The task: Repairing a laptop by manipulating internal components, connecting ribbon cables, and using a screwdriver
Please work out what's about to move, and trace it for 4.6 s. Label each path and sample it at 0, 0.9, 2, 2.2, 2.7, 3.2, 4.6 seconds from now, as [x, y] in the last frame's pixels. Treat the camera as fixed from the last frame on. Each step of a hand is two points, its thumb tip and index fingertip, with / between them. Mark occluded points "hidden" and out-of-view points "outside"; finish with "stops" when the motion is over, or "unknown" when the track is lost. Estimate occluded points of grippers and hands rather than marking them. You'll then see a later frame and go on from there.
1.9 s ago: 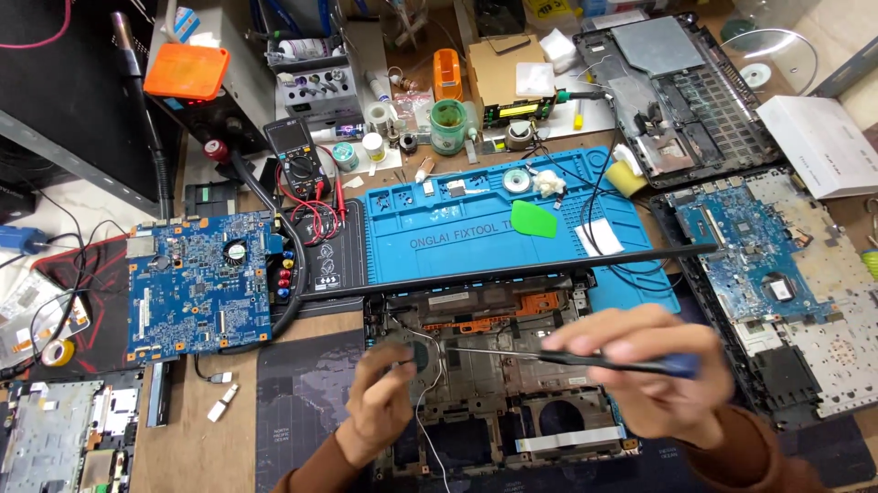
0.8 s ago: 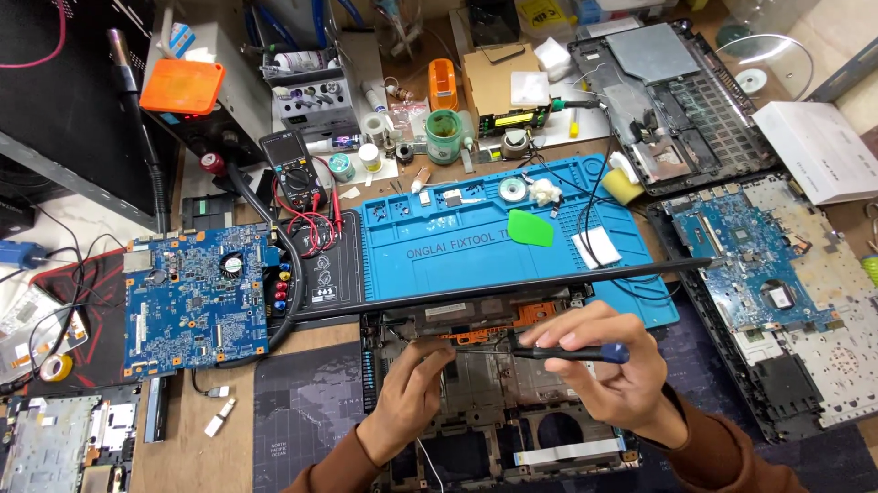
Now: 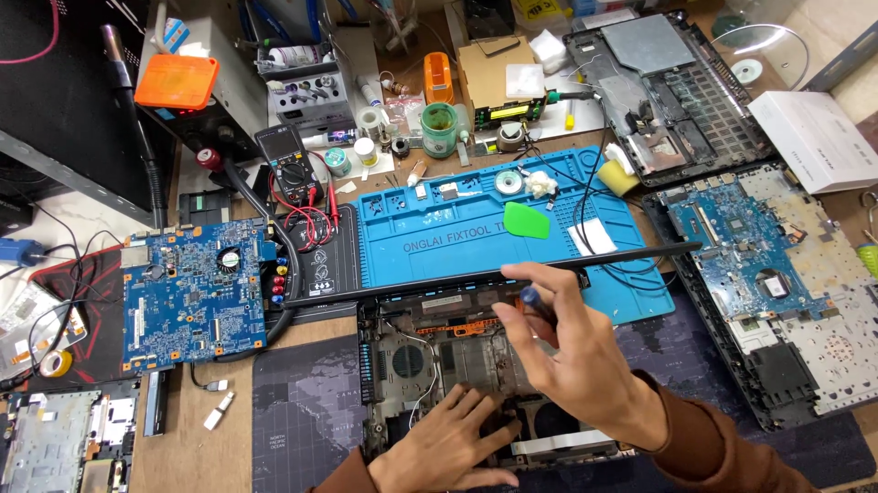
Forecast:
blue-handled screwdriver: [539, 305] [490, 239] [460, 138] [458, 145] [456, 146] [354, 191] [314, 252]
black Acer laptop with screen and exposed chassis: [477, 340] [456, 296] [440, 259] [434, 261] [439, 264] [433, 264] [428, 270]
left hand: [516, 479]/[517, 426] [495, 428]/[518, 403] [491, 426]/[517, 398] [460, 378]/[472, 350] [273, 221]/[305, 205] [297, 232]/[302, 204] [297, 278]/[300, 221]
right hand: [503, 319]/[510, 274] [454, 246]/[452, 227] [418, 151]/[427, 136] [416, 154]/[428, 143] [417, 158]/[420, 132] [356, 210]/[336, 173] [319, 245]/[311, 217]

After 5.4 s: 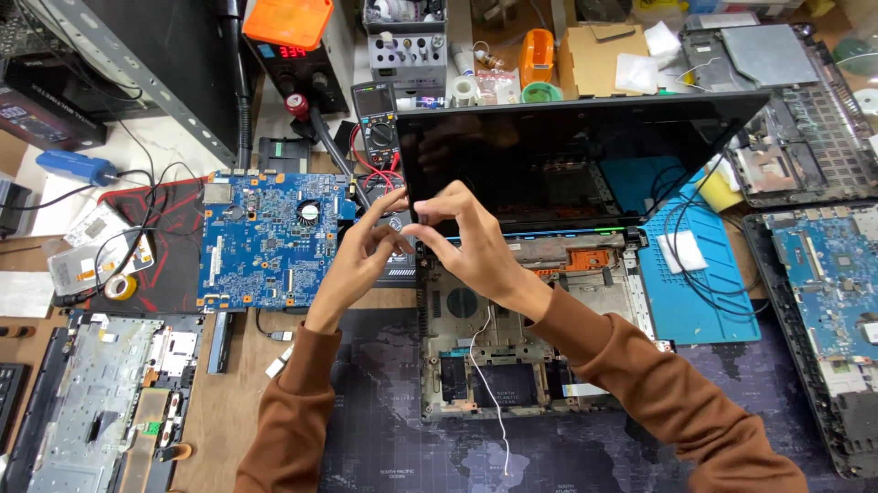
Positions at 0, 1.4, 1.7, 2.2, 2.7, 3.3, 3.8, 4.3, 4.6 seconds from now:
left hand: [388, 242]/[407, 186] [391, 244]/[407, 187] [392, 244]/[407, 186] [391, 246]/[406, 191] [396, 241]/[408, 225] [405, 244]/[417, 223] [407, 245]/[420, 227] stops

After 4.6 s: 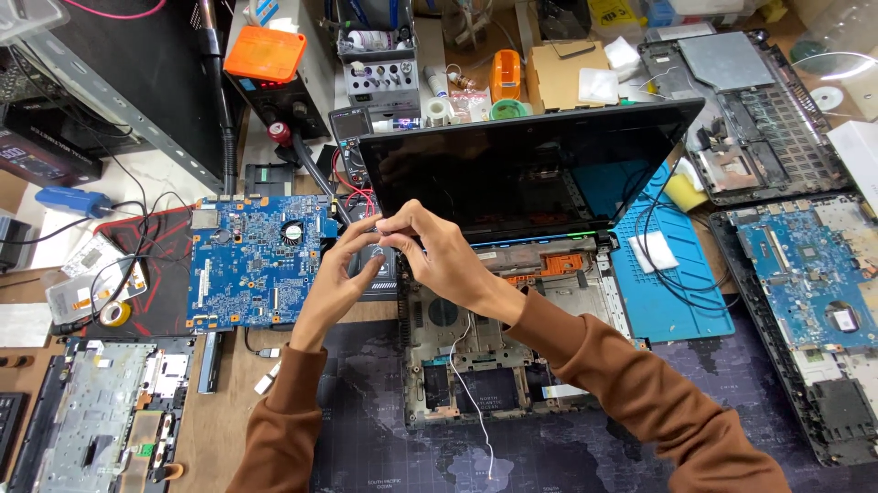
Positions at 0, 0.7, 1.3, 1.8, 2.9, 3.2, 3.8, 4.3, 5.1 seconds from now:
blue-handled screwdriver: [392, 236] [621, 132] [681, 200] [643, 196] [664, 206] [664, 210] [603, 180] [570, 168] [537, 172]
black Acer laptop with screen and exposed chassis: [509, 255] [509, 262] [509, 262] [476, 276] [497, 317] [497, 317] [492, 324] stops
left hand: [384, 259]/[395, 241] [382, 243]/[376, 197] [389, 213]/[393, 198] [342, 242]/[346, 233] [323, 341]/[361, 303] [342, 306]/[363, 313] [476, 207]/[484, 203] [516, 193]/[518, 188] [516, 187]/[519, 185]
right hand: [386, 237]/[385, 231] [609, 153]/[627, 127] [649, 169]/[646, 171] [604, 172]/[605, 174] [625, 230]/[617, 232] [632, 236]/[618, 244] [578, 185]/[579, 192] [557, 179]/[556, 183] [535, 181]/[533, 176]

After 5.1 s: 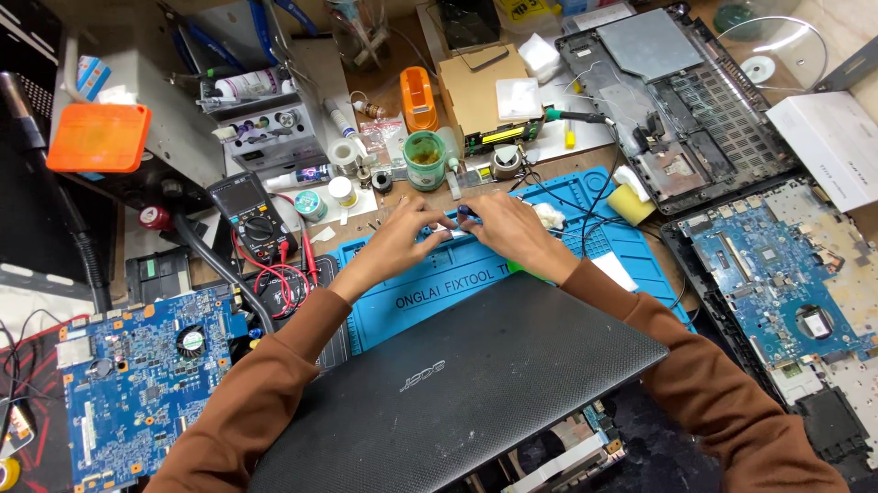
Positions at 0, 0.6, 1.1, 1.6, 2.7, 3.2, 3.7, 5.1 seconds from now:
blue-handled screwdriver: [468, 214] [538, 195] [644, 371] outside hidden [612, 468] [595, 453] [631, 275]
black Acer laptop with screen and exposed chassis: [453, 400] [453, 400] [453, 400] [453, 400] [453, 400] [453, 400] [453, 400] [434, 371]
left hand: [446, 237]/[450, 233] [442, 255]/[447, 246] [504, 472]/[510, 428] outside [475, 428]/[487, 445] [462, 417]/[479, 423] [468, 426]/[482, 424] outside/[568, 434]
right hand: [467, 225]/[464, 218] [489, 238]/[494, 232] [559, 422]/[548, 393] outside [549, 480]/[508, 476] [611, 478]/[617, 461] [588, 467]/[615, 449] [597, 268]/[591, 256]

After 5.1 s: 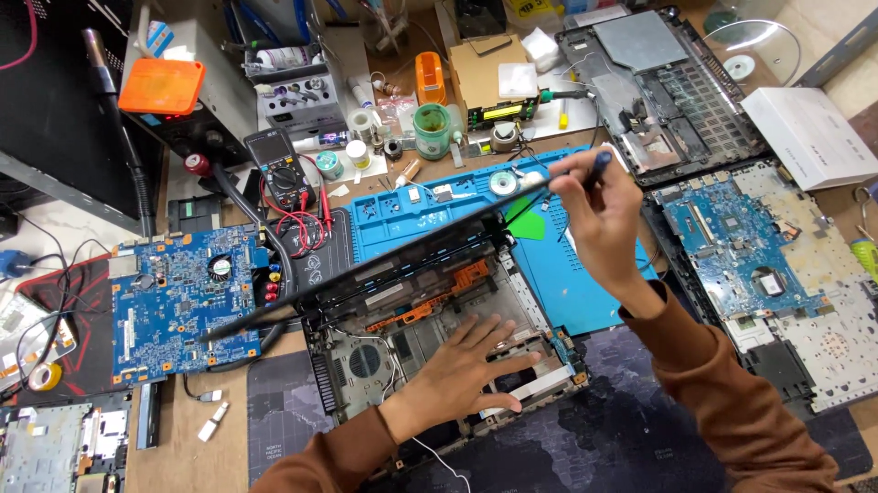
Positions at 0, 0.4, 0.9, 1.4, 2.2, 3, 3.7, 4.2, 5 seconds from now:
blue-handled screwdriver: [583, 188] [543, 120] [553, 140] [560, 137] [536, 174] [527, 194] stops
black Acer laptop with screen and exposed chassis: [425, 301] [411, 283] stops
left hand: [517, 409]/[537, 354] [517, 409]/[537, 356] [503, 367]/[501, 318] [463, 322]/[449, 286] [449, 310]/[440, 289] stops
right hand: [555, 179]/[554, 176] [508, 104]/[511, 109] [522, 120]/[523, 123] [524, 128]/[521, 117] [528, 177]/[557, 143] [527, 196]/[537, 171] [523, 202]/[536, 176] [512, 205]/[535, 183] [518, 200]/[536, 171]

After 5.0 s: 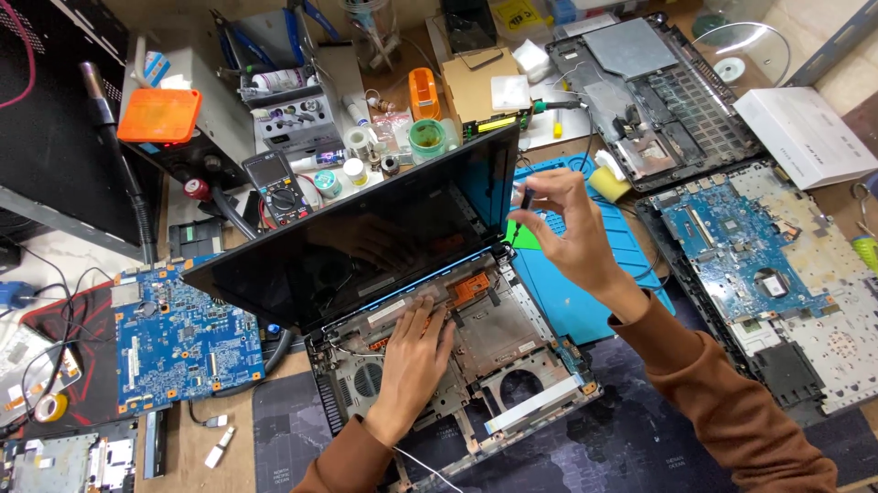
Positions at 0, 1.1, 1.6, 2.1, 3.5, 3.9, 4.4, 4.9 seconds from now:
blue-handled screwdriver: [523, 208] [524, 214] [519, 211] [516, 196] [531, 221] [528, 226] [523, 213] [525, 227]
left hand: [452, 328]/[443, 307] [453, 324]/[443, 311] [452, 325]/[444, 313] [452, 324]/[444, 312] [418, 231]/[400, 219] [421, 231]/[404, 226] stops
right hand: [516, 216]/[532, 187] [516, 215]/[535, 194] [519, 209]/[527, 187] [513, 202]/[522, 176] [528, 216]/[547, 199] [523, 224]/[541, 204] [524, 215]/[535, 196] [523, 227]/[539, 214]

